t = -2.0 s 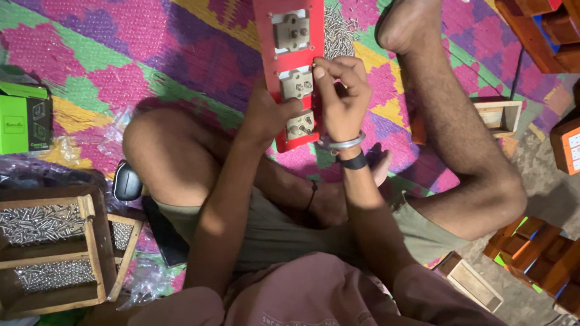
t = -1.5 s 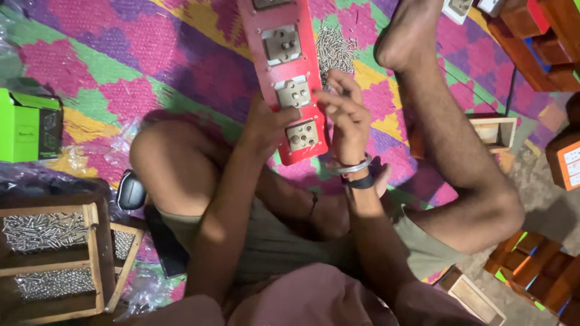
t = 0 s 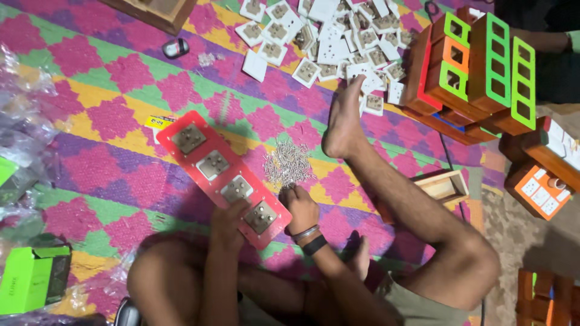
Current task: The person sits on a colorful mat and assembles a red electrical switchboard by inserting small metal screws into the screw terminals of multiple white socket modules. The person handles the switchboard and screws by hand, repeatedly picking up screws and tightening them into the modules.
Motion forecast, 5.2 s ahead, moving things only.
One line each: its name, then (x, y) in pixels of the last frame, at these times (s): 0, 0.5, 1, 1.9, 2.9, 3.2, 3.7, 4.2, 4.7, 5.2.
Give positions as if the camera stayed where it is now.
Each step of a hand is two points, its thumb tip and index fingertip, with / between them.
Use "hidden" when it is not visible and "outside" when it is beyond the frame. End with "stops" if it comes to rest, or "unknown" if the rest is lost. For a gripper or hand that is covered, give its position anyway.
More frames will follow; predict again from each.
red switchboard panel with four sockets: (225, 178) (228, 170) (222, 166) (215, 185) (235, 174) (235, 174) (228, 170) (231, 172) stops
left hand: (246, 201)/(239, 186) (249, 197)/(243, 178) (247, 201)/(244, 190) (240, 200)/(227, 178) (253, 199)/(251, 186) (255, 198)/(252, 186) (252, 195)/(250, 181) (255, 198)/(254, 184) stops
right hand: (283, 199)/(287, 194) (284, 190)/(283, 192) (286, 192)/(286, 187) (277, 204)/(281, 194) (269, 187)/(267, 186) (267, 187)/(266, 188) (265, 184)/(265, 186) (265, 193)/(268, 191) stops

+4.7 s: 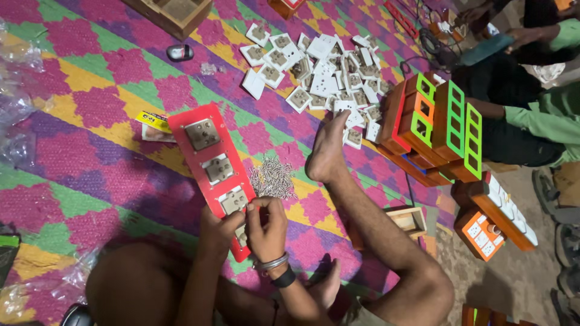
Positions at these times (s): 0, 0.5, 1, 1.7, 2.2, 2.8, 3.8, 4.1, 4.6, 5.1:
red switchboard panel with four sockets: (221, 181) (222, 183) (226, 180) (225, 181) (222, 184) (223, 170) (241, 179) (243, 181) (227, 199) (220, 201)
left hand: (241, 211)/(244, 198) (242, 212)/(244, 199) (243, 213)/(246, 200) (242, 214)/(244, 198) (241, 214)/(237, 192) (240, 208)/(239, 194) (250, 217)/(249, 197) (234, 186)/(244, 178) (200, 188)/(219, 177) (192, 190)/(208, 177)
right hand: (253, 203)/(256, 204) (251, 205)/(256, 206) (254, 204)/(258, 204) (258, 204)/(261, 205) (257, 216)/(255, 211) (255, 209)/(254, 201) (273, 203)/(268, 209) (278, 204)/(273, 209) (275, 219)/(268, 225) (279, 190)/(283, 189)

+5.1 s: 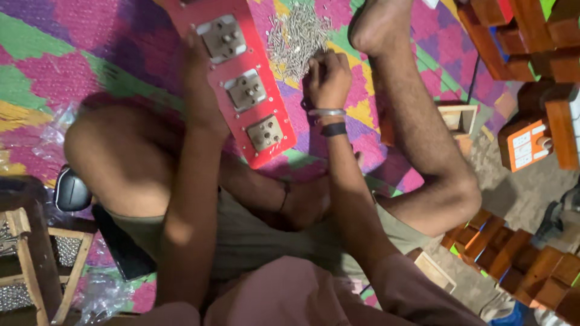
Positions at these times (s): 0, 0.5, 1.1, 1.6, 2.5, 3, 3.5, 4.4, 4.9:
red switchboard panel with four sockets: (233, 67) (241, 77) (272, 92) (273, 95) (275, 95) (262, 88) (264, 91) (269, 97) (267, 97)
left hand: (190, 42)/(216, 24) (202, 43)/(221, 27) (249, 60)/(274, 60) (252, 61)/(277, 63) (266, 86)/(277, 73) (252, 73)/(262, 61) (255, 78)/(269, 71) (260, 80)/(276, 73) (261, 80)/(269, 66)
right hand: (315, 62)/(321, 61) (318, 59)/(320, 56) (300, 66)/(296, 48) (307, 68)/(307, 55) (302, 60)/(307, 67) (348, 58)/(348, 48) (321, 70)/(319, 69) (291, 98)/(289, 93) (296, 87)/(303, 84)

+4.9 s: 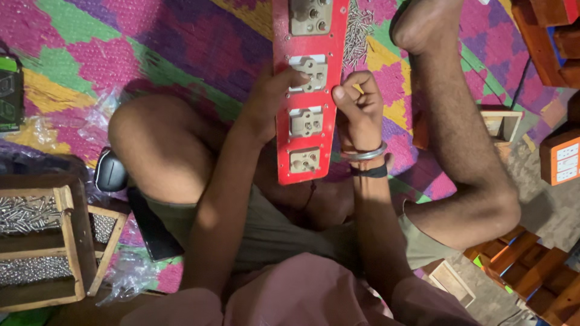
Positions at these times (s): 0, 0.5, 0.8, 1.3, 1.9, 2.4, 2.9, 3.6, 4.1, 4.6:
red switchboard panel with four sockets: (306, 96) (303, 95) (304, 95) (297, 103) (307, 91) (292, 89) (295, 83) (292, 77) (295, 77) (299, 76)
left hand: (303, 78)/(313, 64) (298, 80)/(311, 67) (299, 78)/(314, 68) (293, 84)/(311, 77) (299, 74)/(323, 88) (290, 68)/(305, 57) (292, 65)/(307, 55) (286, 59)/(301, 49) (293, 57)/(310, 53) (297, 56)/(314, 54)
right hand: (338, 89)/(345, 86) (335, 87)/(344, 90) (338, 90)/(352, 94) outside outside (319, 88)/(344, 102) (320, 79)/(337, 94) (316, 76)/(333, 91) (318, 75)/(333, 85) (324, 71)/(336, 84)

